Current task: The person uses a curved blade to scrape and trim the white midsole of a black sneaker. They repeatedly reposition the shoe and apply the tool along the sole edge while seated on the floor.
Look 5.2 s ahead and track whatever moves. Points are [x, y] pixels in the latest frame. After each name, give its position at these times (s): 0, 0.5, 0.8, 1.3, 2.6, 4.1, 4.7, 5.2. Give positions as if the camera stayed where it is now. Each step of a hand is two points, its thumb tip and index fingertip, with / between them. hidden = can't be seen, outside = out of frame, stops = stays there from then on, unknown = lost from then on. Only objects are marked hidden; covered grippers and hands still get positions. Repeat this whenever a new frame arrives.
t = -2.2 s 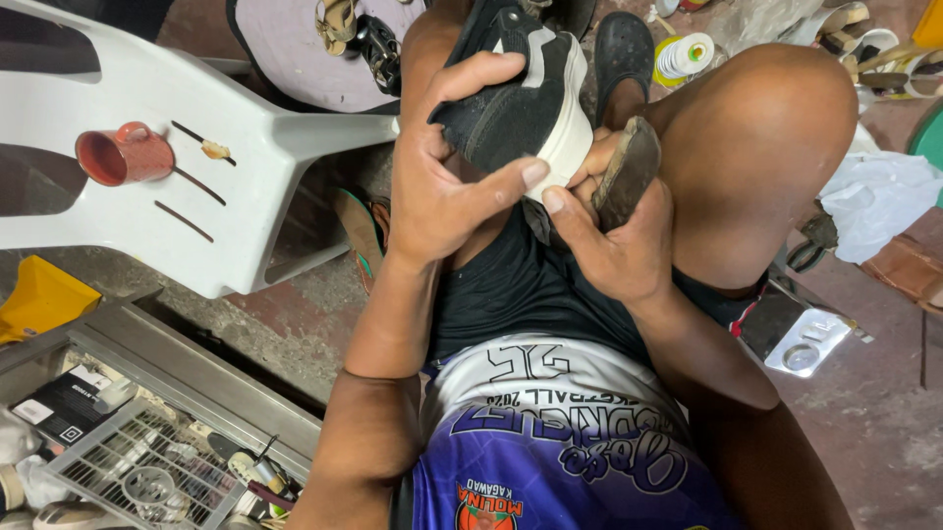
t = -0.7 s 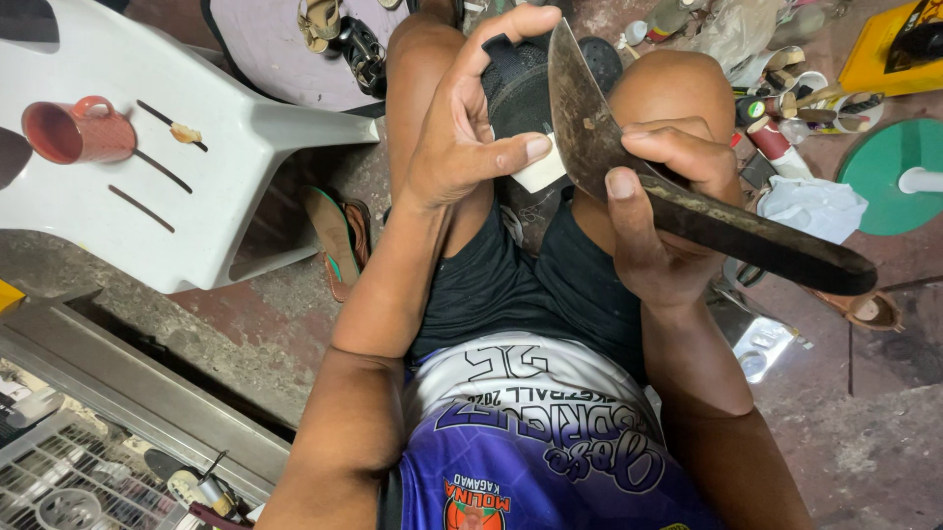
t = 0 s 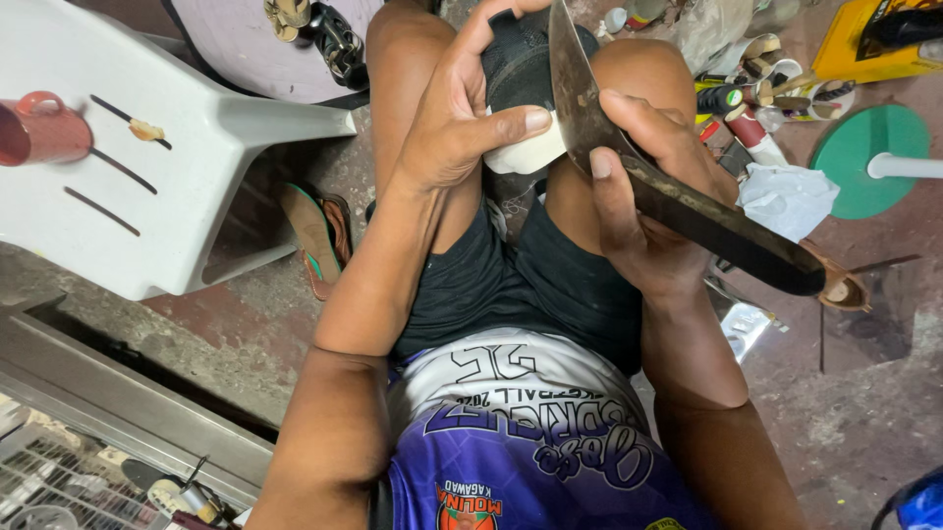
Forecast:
black sneaker with white sole: [523, 88] [517, 85] [517, 85] [515, 80] [522, 87] [513, 96] [509, 102] [521, 115]
curved cobbler's knife: [651, 184] [632, 184] [624, 190] [621, 205] [636, 186] [620, 205] [606, 184] [628, 150]
left hand: [544, 125]/[538, 15] [535, 117]/[506, 0] [532, 115]/[509, 6] [528, 107]/[510, 1] [538, 116]/outside [520, 137]/[492, 26] [533, 130]/[495, 23] [544, 156]/[521, 61]
right hand: [599, 148]/[618, 97] [583, 147]/[600, 100] [580, 162]/[596, 122] [580, 177]/[596, 140] [586, 152]/[606, 109] [579, 172]/[583, 150] [557, 148]/[562, 135] [566, 173]/[574, 168]

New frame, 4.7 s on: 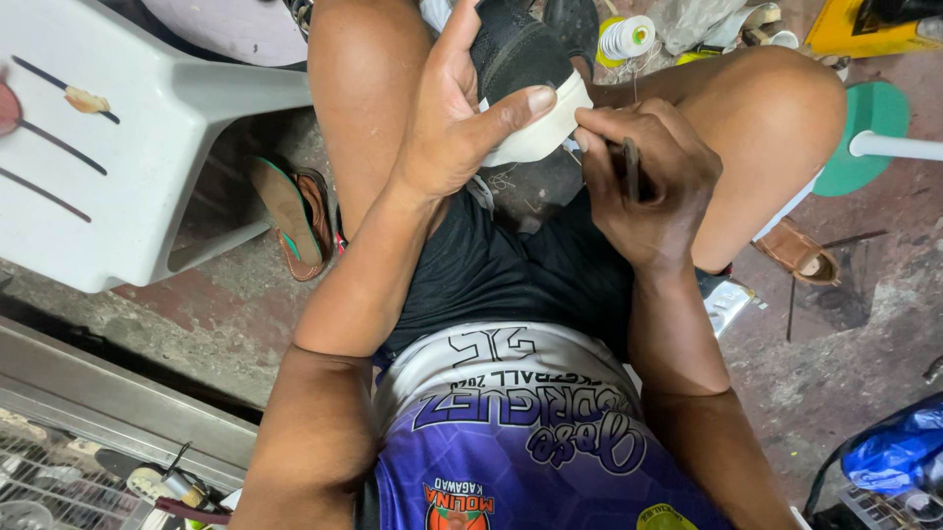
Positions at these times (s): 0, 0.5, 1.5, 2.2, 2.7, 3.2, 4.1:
black sneaker with white sole: [528, 71] [539, 86] [535, 95] [557, 80] [600, 84] [533, 6] outside
curved cobbler's knife: [631, 166] [649, 130] [695, 125] [833, 267] outside [858, 321] [787, 292]
left hand: [554, 103]/outside [561, 133]/[542, 23] [533, 154]/[536, 28] [515, 151]/[548, 1] [536, 128]/outside outside outside
right hand: [578, 124]/[586, 110] [580, 152]/[590, 147] [653, 134]/[651, 147] [917, 255]/[870, 254] outside [900, 366]/[929, 329] [809, 312]/[816, 253]

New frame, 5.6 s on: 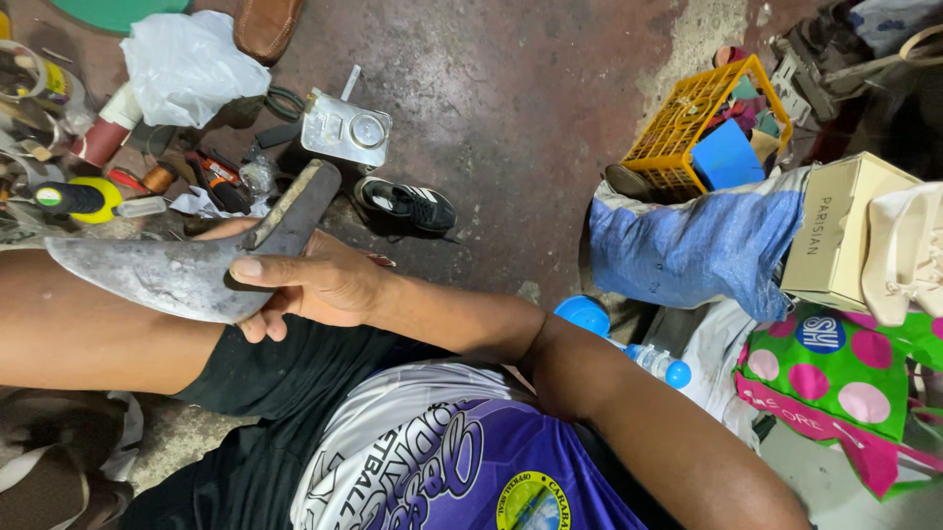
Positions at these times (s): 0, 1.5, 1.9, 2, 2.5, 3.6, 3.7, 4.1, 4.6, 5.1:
black sneaker with white sole: [52, 474] outside outside outside outside outside outside stops
curved cobbler's knife: [221, 265] [108, 492] [101, 496] [101, 500] [101, 507] outside outside outside outside [108, 529]
left hand: [71, 483]/[12, 474] outside outside outside outside outside outside outside outside outside
right hand: [243, 266]/[198, 258] [138, 521]/[72, 514] [126, 527]/[77, 520] [122, 529]/[67, 526] outside/[65, 529] outside outside outside outside outside

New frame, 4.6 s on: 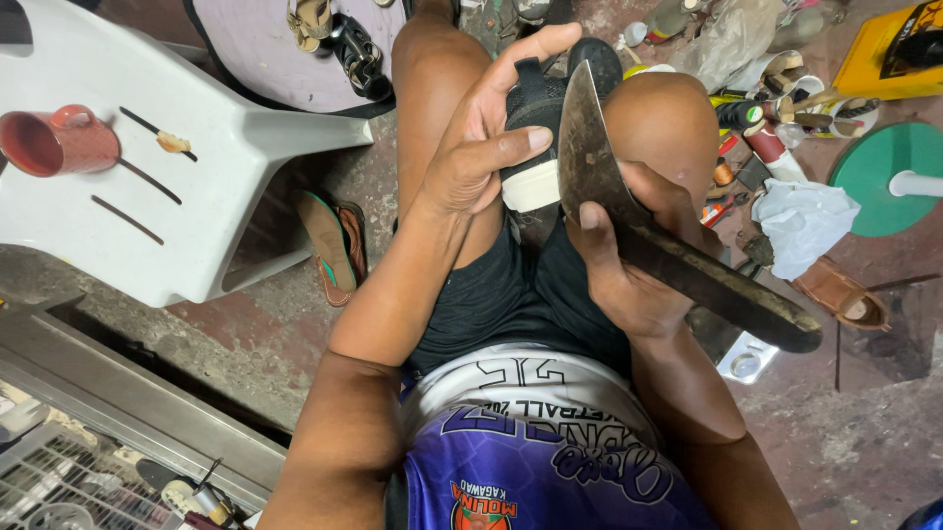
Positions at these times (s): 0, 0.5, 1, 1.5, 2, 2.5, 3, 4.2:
curved cobbler's knife: [648, 243] [648, 250] [658, 259] [688, 268] [660, 257] [650, 239] stops
left hand: [542, 144]/[565, 46] [546, 152]/[564, 45] [539, 159]/[562, 42] [521, 180]/[527, 31] [536, 176]/[534, 33] [540, 183]/[546, 44] [544, 182]/[548, 49] [553, 159]/[548, 39]
right hand: [583, 206]/[616, 176] [584, 206]/[626, 174] [594, 214]/[631, 185] [625, 227]/[668, 196] [594, 221]/[637, 192] [584, 207]/[623, 169] [584, 201]/[624, 171] [584, 201]/[616, 169]

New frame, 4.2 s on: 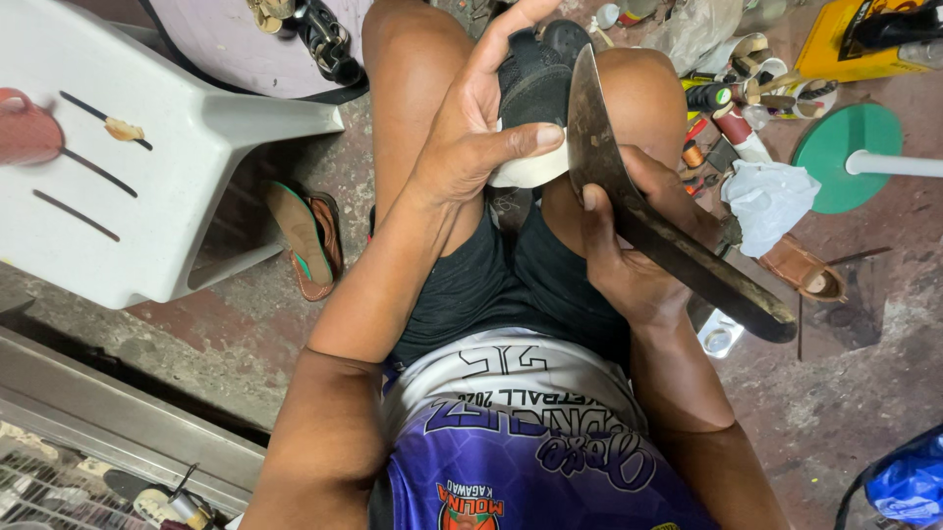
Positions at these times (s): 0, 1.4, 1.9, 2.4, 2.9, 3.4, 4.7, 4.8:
left hand: [553, 143]/[548, 17] [563, 155]/[558, 21] [563, 160]/[561, 29] [560, 156]/[551, 21] [563, 136]/[539, 1] [567, 143]/[550, 3] [573, 160]/[550, 12] [571, 158]/[550, 10]
right hand: [586, 186]/[619, 153] [592, 181]/[626, 150] [595, 174]/[620, 152] [596, 181]/[623, 159] [595, 192]/[618, 173] stops

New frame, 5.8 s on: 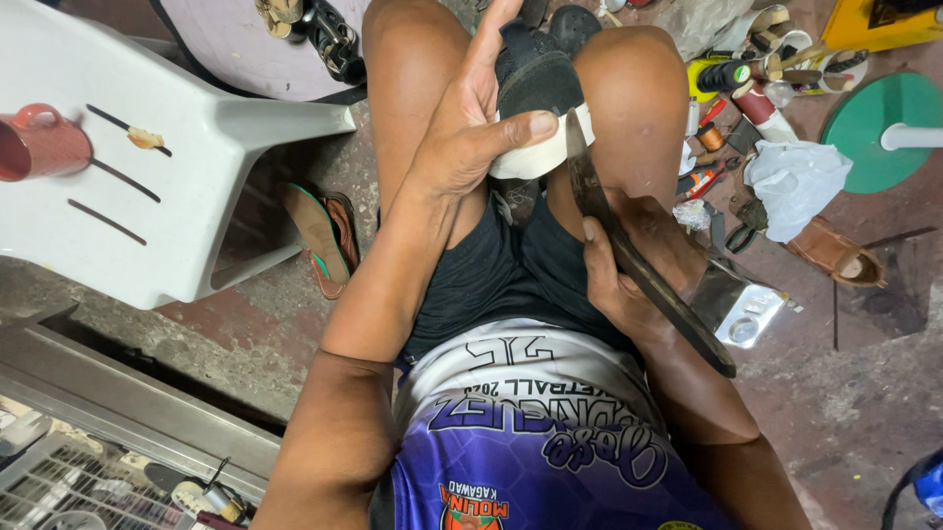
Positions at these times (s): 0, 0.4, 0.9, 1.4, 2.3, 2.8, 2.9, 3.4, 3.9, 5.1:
black sneaker with white sole: [538, 97] [540, 102] [530, 107] [527, 112] [531, 117] [536, 116] [537, 116] [539, 117] [543, 111] [547, 100]
curved cobbler's knife: [628, 258] [637, 257] [640, 230] [656, 228] [654, 221] [655, 222] [657, 222] [647, 232] [638, 236] [634, 240]
left hand: [551, 136]/[519, 2] [552, 150]/[532, 10] [553, 154]/[529, 7] [541, 155]/[522, 9] [548, 166]/[533, 17] unknown
right hand: [591, 215]/[605, 196] [600, 208]/[613, 195] [592, 180]/[605, 162] [600, 189]/[614, 164] [597, 182]/[612, 157] [603, 185]/[623, 160] [601, 184]/[624, 156] [595, 180]/[617, 162] [601, 188]/[617, 167] [597, 188]/[612, 175]

